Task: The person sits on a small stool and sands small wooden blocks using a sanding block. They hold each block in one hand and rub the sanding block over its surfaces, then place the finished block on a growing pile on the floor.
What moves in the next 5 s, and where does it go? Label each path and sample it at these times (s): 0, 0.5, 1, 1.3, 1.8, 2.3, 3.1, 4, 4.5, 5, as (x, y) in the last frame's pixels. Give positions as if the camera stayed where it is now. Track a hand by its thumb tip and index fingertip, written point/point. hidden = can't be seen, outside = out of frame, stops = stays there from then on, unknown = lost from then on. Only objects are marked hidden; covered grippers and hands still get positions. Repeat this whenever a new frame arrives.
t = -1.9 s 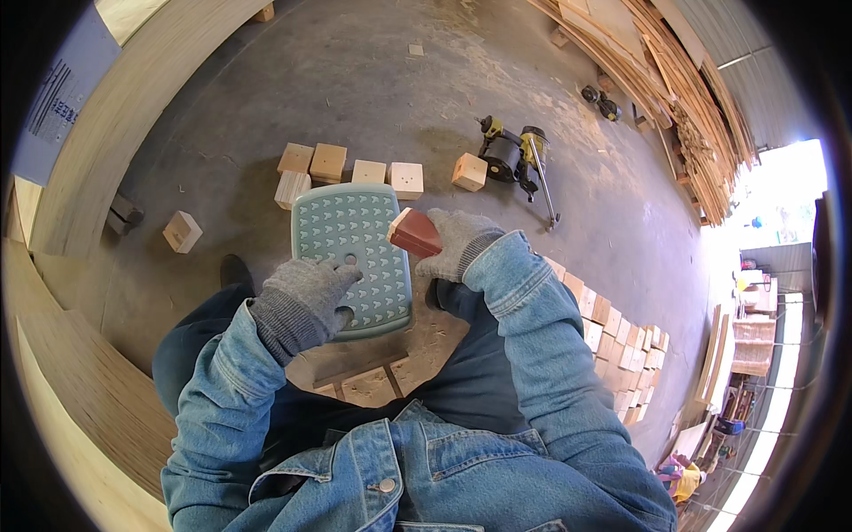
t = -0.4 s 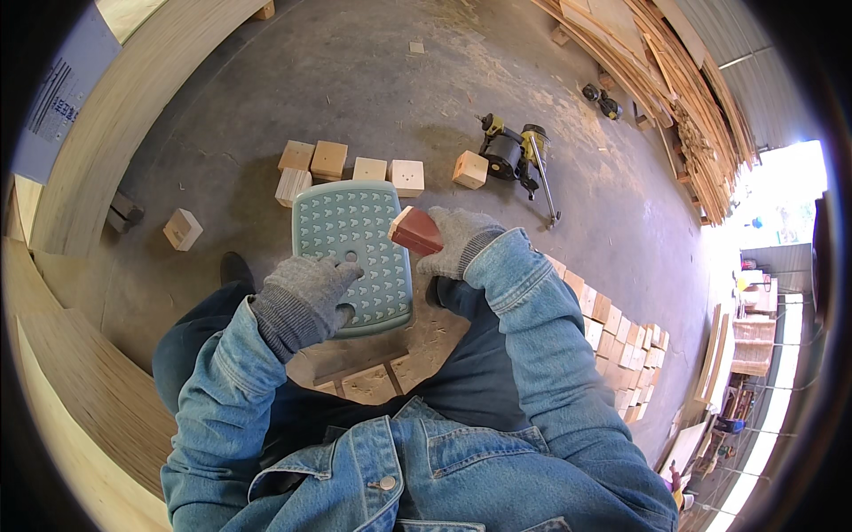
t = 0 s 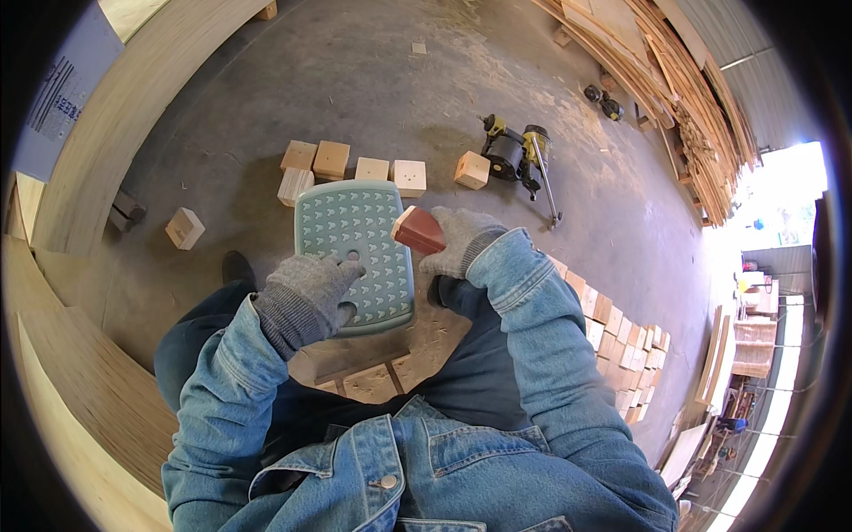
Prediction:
red sandpaper sanding block: (419, 230) (425, 224) (423, 239) (412, 258) (428, 258) (429, 253) (435, 251) (413, 295) (398, 288) (413, 285)
left hand: (349, 315)/(350, 271) (330, 302)/(333, 262) (294, 296)/(284, 269) (311, 304)/(294, 262) (319, 316)/(304, 277) (316, 311)/(299, 269) (332, 309)/(318, 272) (360, 314)/(344, 274) (357, 307)/(345, 272) (348, 305)/(335, 275)
right hand: (426, 267)/(442, 225) (430, 263)/(439, 222) (424, 271)/(438, 235) (409, 290)/(427, 253) (420, 290)/(441, 257) (421, 286)/(441, 256) (428, 279)/(448, 253) (397, 333)/(423, 280) (383, 328)/(408, 271) (400, 326)/(419, 268)

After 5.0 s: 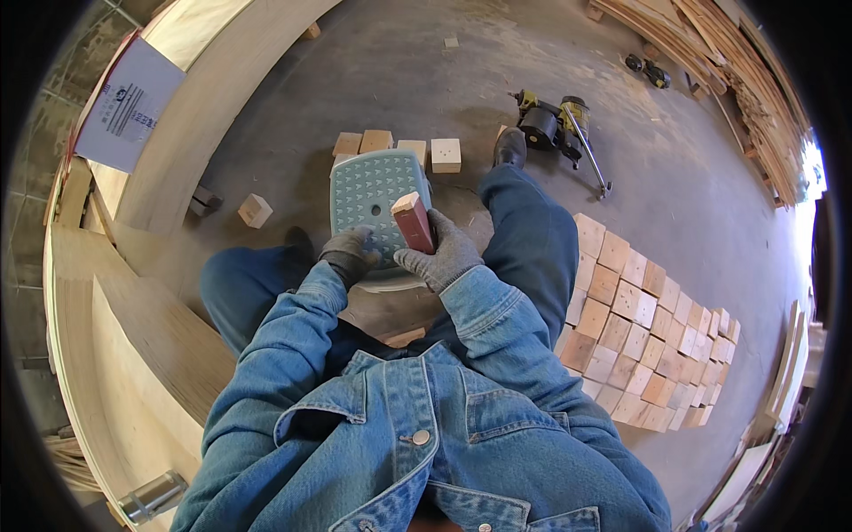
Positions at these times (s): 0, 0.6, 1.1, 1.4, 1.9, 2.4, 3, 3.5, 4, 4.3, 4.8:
red sandpaper sanding block: (414, 223) (422, 215) (433, 220) (420, 222) (434, 231) (431, 231) (441, 229) (436, 232) (438, 234) (432, 232) (393, 232)
pale layered wooden block: (339, 162) (339, 162) (339, 162) (339, 162) (347, 170) (298, 174) (350, 215) (379, 216) (385, 219) (392, 216) (392, 209)
left hand: (376, 257)/(369, 232) (383, 284)/(376, 245) (336, 205)/(323, 185) (321, 186)/(300, 165) (359, 186)/(332, 171) (302, 186)/(291, 179) (353, 228)/(343, 219) (393, 249)/(364, 210) (393, 249)/(365, 194) (401, 244)/(376, 194) (406, 242)/(378, 196)
right hand: (398, 257)/(424, 211) (402, 249)/(425, 199) (406, 245)/(438, 208) (393, 247)/(424, 217) (408, 235)/(441, 237) (409, 249)/(429, 227) (416, 241)/(437, 218) (412, 247)/(432, 225) (424, 247)/(450, 213) (423, 245)/(452, 207) (400, 266)/(397, 215)

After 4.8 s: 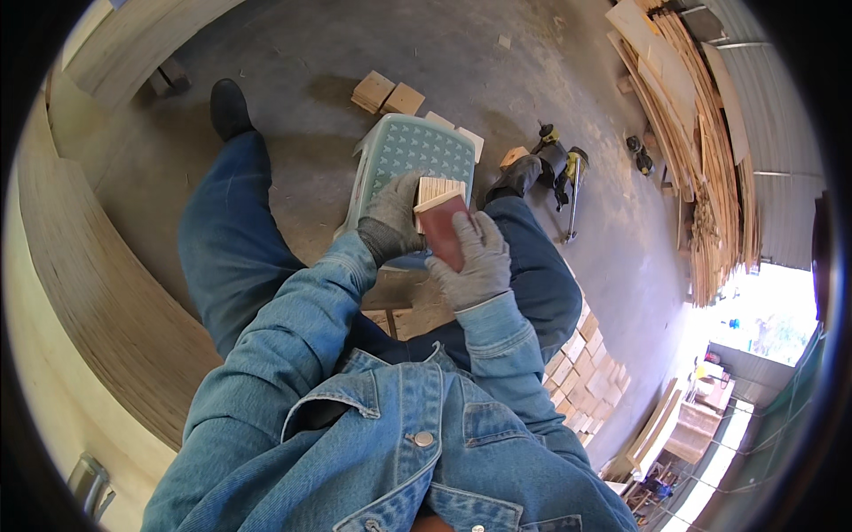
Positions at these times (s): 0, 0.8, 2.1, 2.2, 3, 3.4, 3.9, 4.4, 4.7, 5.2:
red sandpaper sanding block: (445, 229) (452, 218) (464, 160) (465, 156) (464, 170) (462, 209) (454, 160) (456, 246) (450, 190) (449, 228)
pale layered wooden block: (441, 198) (440, 202) (434, 210) (436, 209) (435, 210) (435, 206) (431, 210) (446, 202) (429, 211) (445, 196)
right hand: (436, 265)/(462, 216) (435, 246)/(458, 203) (447, 187)/(462, 155) (448, 181)/(464, 149) (448, 193)/(462, 159) (445, 235)/(463, 195) (440, 186)/(456, 153) (439, 272)/(453, 234) (434, 216)/(450, 177) (435, 257)/(447, 216)

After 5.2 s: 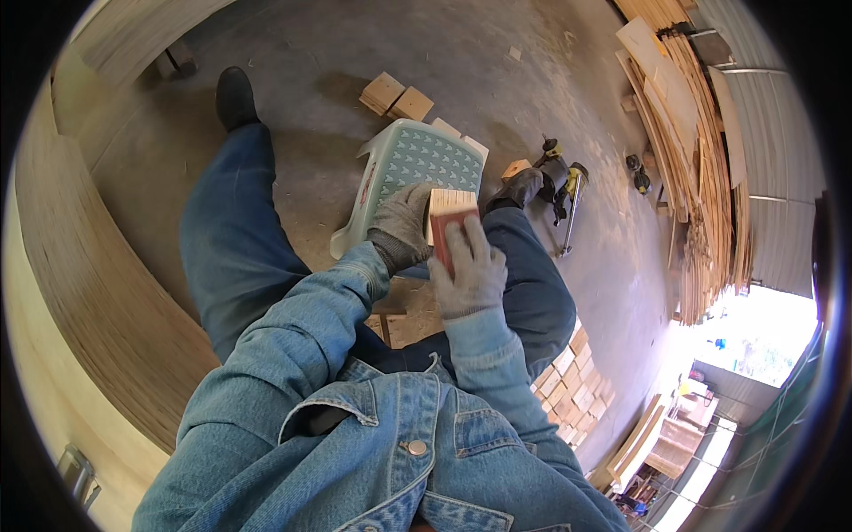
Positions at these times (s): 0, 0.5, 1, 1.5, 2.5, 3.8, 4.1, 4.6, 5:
red sandpaper sanding block: (455, 239) (460, 173) (458, 264) (472, 169) (472, 179) (466, 264) (476, 188) (468, 261) (478, 191)
pale layered wooden block: (451, 206) (437, 226) (454, 215) (444, 221) (442, 219) (455, 216) (445, 220) (453, 215) (445, 221)
right hand: (438, 267)/(454, 228) (440, 202)/(455, 165) (438, 292)/(451, 254) (452, 191)/(469, 158) (455, 203)/(474, 169) (445, 294)/(463, 257) (458, 211)/(473, 178) (447, 289)/(463, 254) (461, 213)/(477, 179)

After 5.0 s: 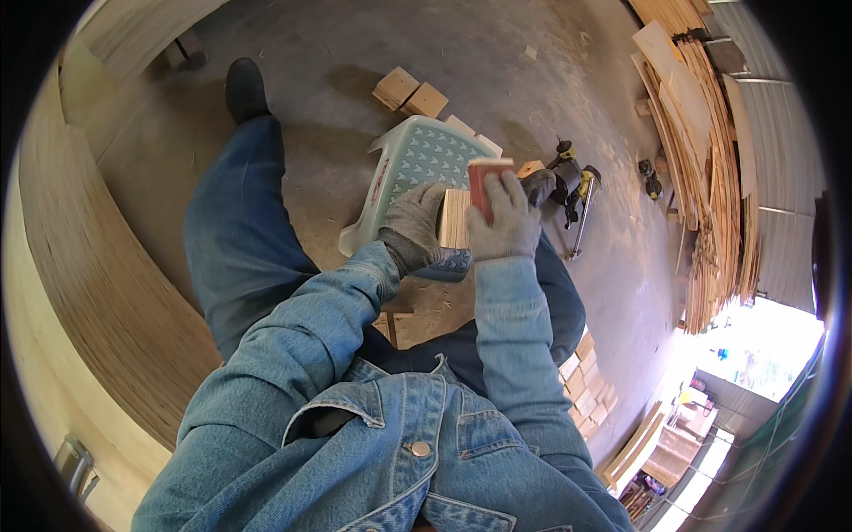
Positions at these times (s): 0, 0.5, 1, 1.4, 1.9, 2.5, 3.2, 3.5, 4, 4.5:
red sandpaper sanding block: (490, 190) (487, 262) (500, 176) (490, 260) (503, 179) (489, 259) (488, 255) (487, 243) (497, 205) (492, 223)
right hand: (472, 212)/(489, 178) (464, 287)/(484, 253) (481, 200)/(500, 168) (466, 286)/(488, 252) (484, 202)/(502, 171) (467, 287)/(486, 251) (464, 282)/(486, 246) (467, 270)/(486, 235) (475, 231)/(494, 195) (472, 249)/(488, 214)

